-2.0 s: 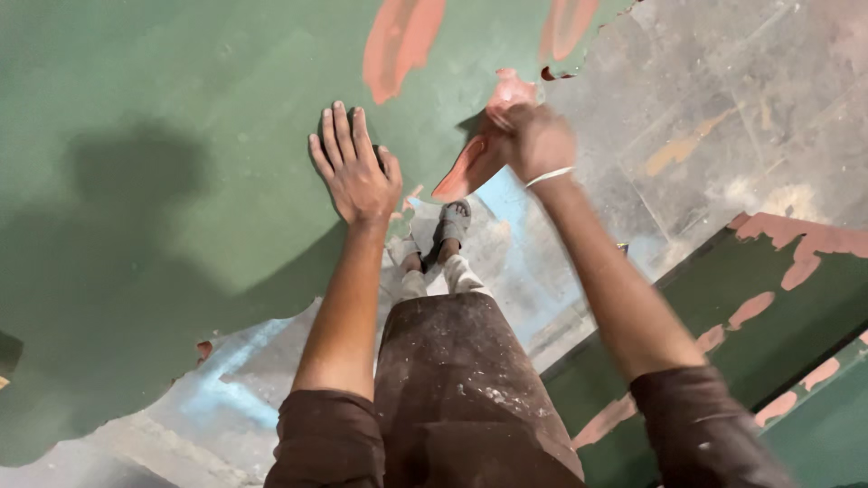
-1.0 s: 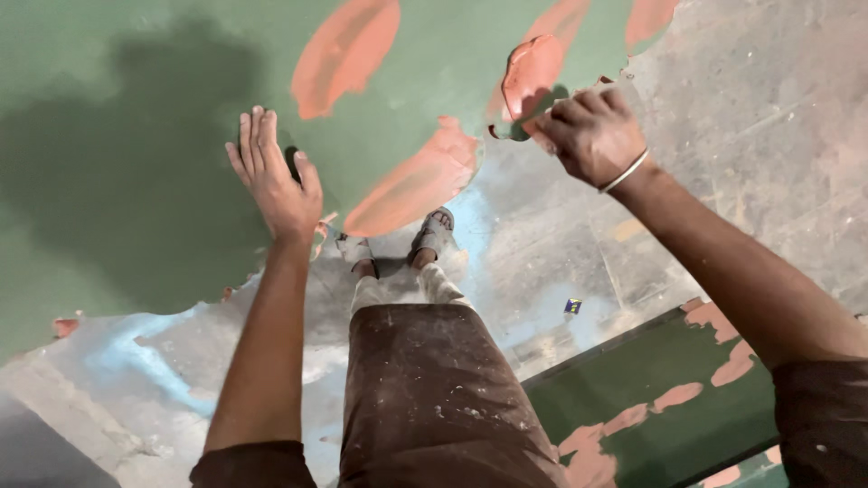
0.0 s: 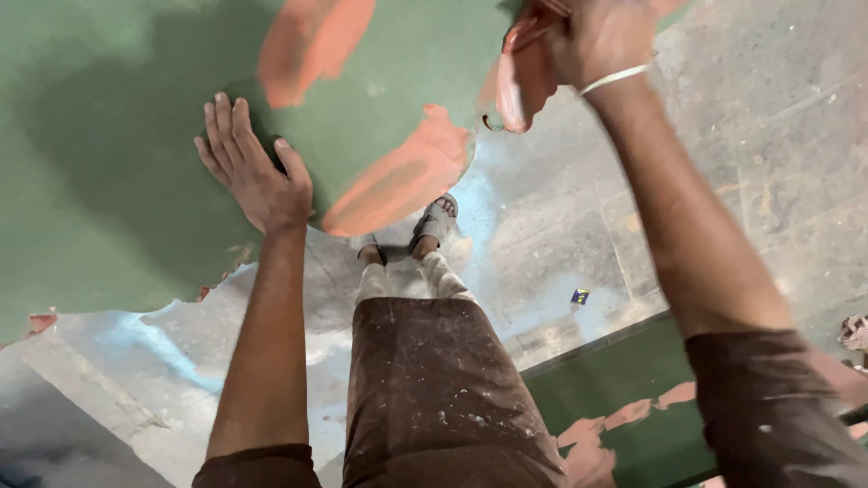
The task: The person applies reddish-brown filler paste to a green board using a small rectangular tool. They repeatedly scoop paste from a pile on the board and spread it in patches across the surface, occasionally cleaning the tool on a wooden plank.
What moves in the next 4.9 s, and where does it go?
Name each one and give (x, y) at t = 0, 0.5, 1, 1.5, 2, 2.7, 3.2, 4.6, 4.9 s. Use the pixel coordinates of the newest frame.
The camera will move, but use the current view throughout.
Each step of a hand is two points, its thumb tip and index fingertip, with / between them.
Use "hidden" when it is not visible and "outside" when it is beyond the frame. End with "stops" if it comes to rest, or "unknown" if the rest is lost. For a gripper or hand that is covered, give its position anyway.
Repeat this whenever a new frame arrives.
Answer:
small rectangular putty scraper: (550, 76) (572, 17) outside outside (440, 120) (196, 213) (182, 166) outside outside
left hand: (281, 145)/(240, 100) (281, 146)/(239, 102) (281, 142)/(239, 96) (282, 141)/(238, 95) (261, 155)/(215, 107) (88, 235)/(44, 190) (25, 215)/outside outside outside

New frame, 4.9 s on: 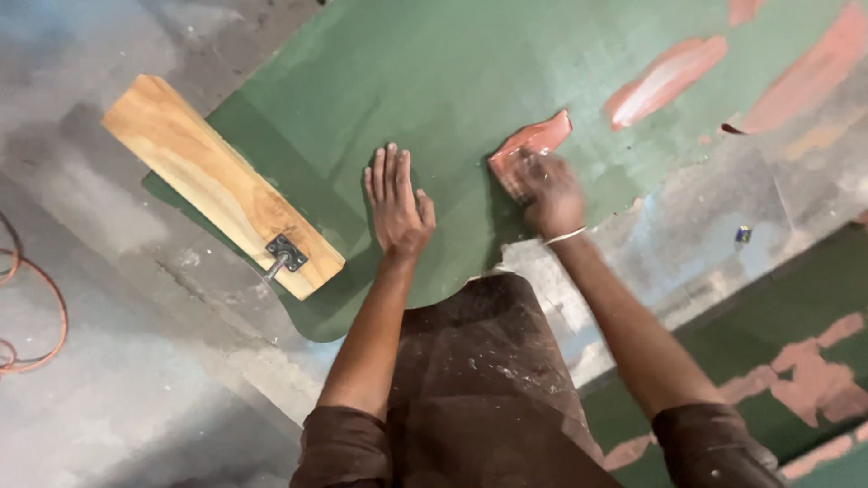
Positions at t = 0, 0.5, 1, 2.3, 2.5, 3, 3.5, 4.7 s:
small rectangular putty scraper: (515, 172) (533, 136) (494, 158) (531, 255) (618, 197) (662, 156) (664, 141) outside
left hand: (415, 191)/(400, 151) (416, 190)/(401, 150) (415, 193)/(399, 155) (418, 193)/(401, 156) (420, 195)/(403, 158) (511, 208)/(512, 167) (560, 199)/(565, 153) outside
right hand: (528, 192)/(513, 161) (535, 152)/(528, 135) (515, 188)/(501, 157) (555, 261)/(549, 241) (609, 217)/(611, 195) (670, 178)/(656, 151) (673, 162)/(674, 146) outside

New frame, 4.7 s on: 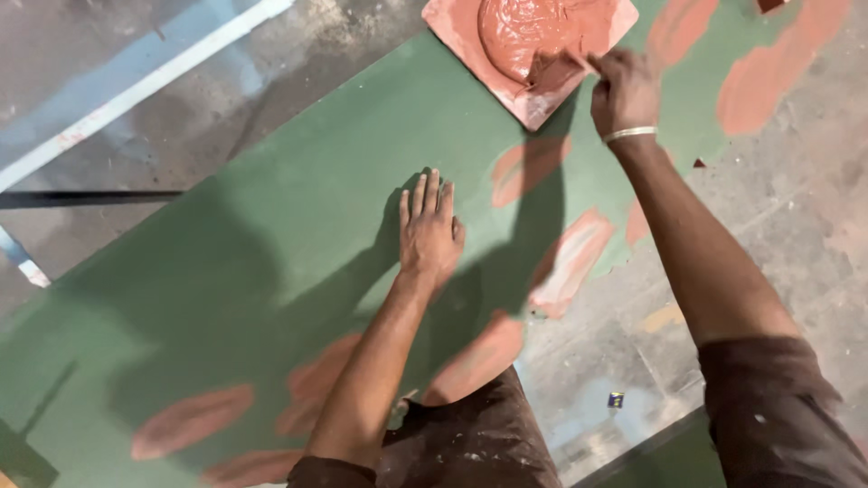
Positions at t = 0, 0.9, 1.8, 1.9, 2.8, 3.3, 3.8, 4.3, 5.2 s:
small rectangular putty scraper: (580, 65) (534, 64) (270, 333) (223, 387) (100, 451) outside outside outside outside
left hand: (453, 225)/(443, 187) (480, 200)/(455, 154) (225, 474)/(193, 459) outside outside outside outside outside outside
right hand: (605, 87)/(591, 66) (559, 79)/(548, 60) (279, 334)/(278, 325) (232, 388)/(232, 381) (115, 462)/(102, 448) outside outside outside outside

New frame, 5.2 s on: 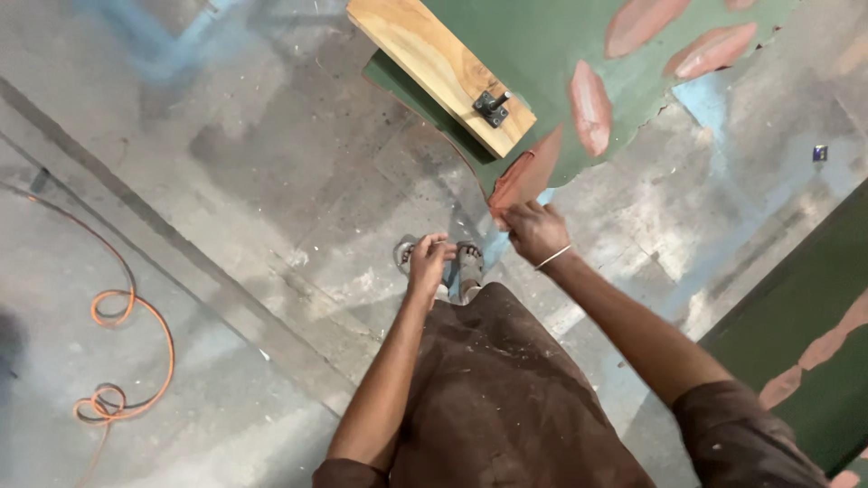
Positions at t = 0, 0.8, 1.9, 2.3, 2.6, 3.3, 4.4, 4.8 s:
small rectangular putty scraper: (502, 217) (569, 142) (595, 131) (527, 187) (432, 122) (350, 87) (446, 52) (369, 5)
left hand: (444, 242)/(448, 234) (428, 192)/(435, 189) (490, 210)/(495, 208) (446, 203)/(452, 202) (389, 157)/(401, 158) (316, 116)/(328, 120) outside outside
right hand: (527, 213)/(520, 205) (585, 154)/(571, 132) (594, 143)/(592, 135) (535, 202)/(523, 187) (441, 145)/(438, 115) (361, 99)/(363, 83) (435, 55)/(447, 51) (359, 19)/(377, 10)

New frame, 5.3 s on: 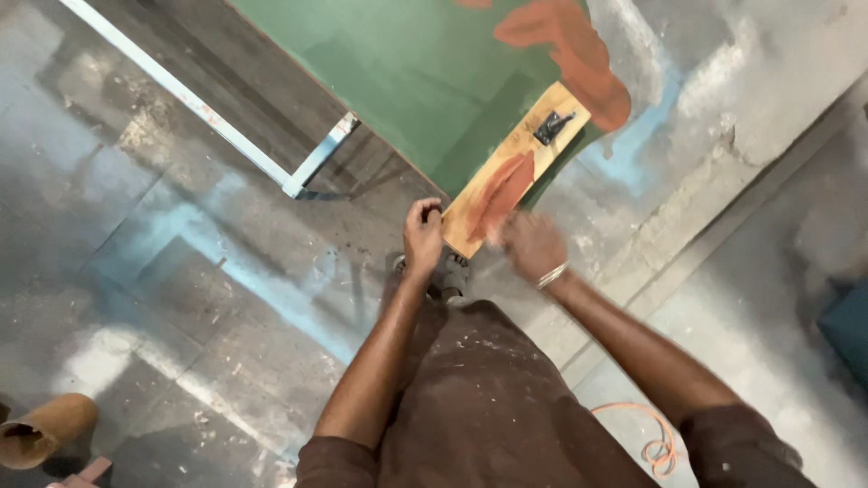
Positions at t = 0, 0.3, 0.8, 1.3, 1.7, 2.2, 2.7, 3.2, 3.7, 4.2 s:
small rectangular putty scraper: (498, 230) (500, 187) (519, 132) (520, 127) (493, 143) (501, 140) (525, 163) (455, 213) (488, 209) (485, 220)
left hand: (434, 209)/(438, 202) (447, 193)/(451, 187) (450, 159)/(458, 156) (443, 155)/(451, 153) (444, 155)/(452, 154) (436, 159)/(444, 159) (437, 169)/(444, 169) (393, 185)/(405, 186) (412, 206)/(422, 207) (426, 198)/(435, 202)
right hand: (516, 238)/(506, 221) (502, 192)/(511, 198) (519, 146)/(526, 131) (514, 142)/(521, 134) (499, 153)/(503, 148) (492, 162)/(496, 137) (523, 186)/(530, 175) (460, 221)/(457, 212) (496, 222)/(495, 207) (496, 234)/(487, 225)

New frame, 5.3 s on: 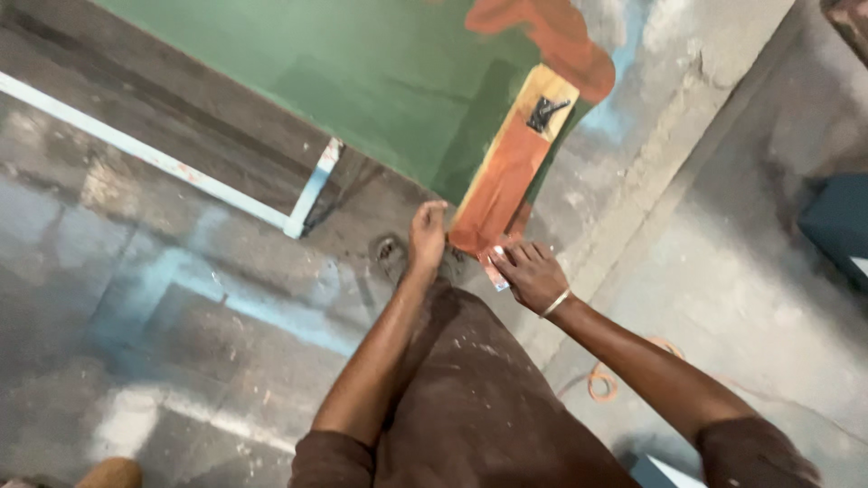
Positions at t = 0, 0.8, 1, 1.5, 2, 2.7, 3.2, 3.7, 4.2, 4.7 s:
small rectangular putty scraper: (495, 270) (520, 206) (545, 168) (563, 141) (556, 173) (487, 245) (615, 110) (599, 83) (594, 80) (557, 47)
left hand: (439, 205)/(448, 206) (441, 202)/(450, 203) (449, 195)/(451, 194) (529, 181)/(530, 177) (523, 216)/(525, 211) (499, 265)/(503, 255) (560, 162)/(562, 154) (596, 127)/(593, 118) (583, 114)/(576, 106) (594, 85)/(582, 79)
right hand: (514, 263)/(500, 244) (531, 222)/(510, 201) (564, 182)/(541, 160) (580, 139)/(560, 126) (573, 172)/(552, 162) (501, 240)/(494, 235) (630, 97)/(605, 105) (601, 70)/(587, 92) (603, 56)/(589, 82) (556, 26)/(562, 54)

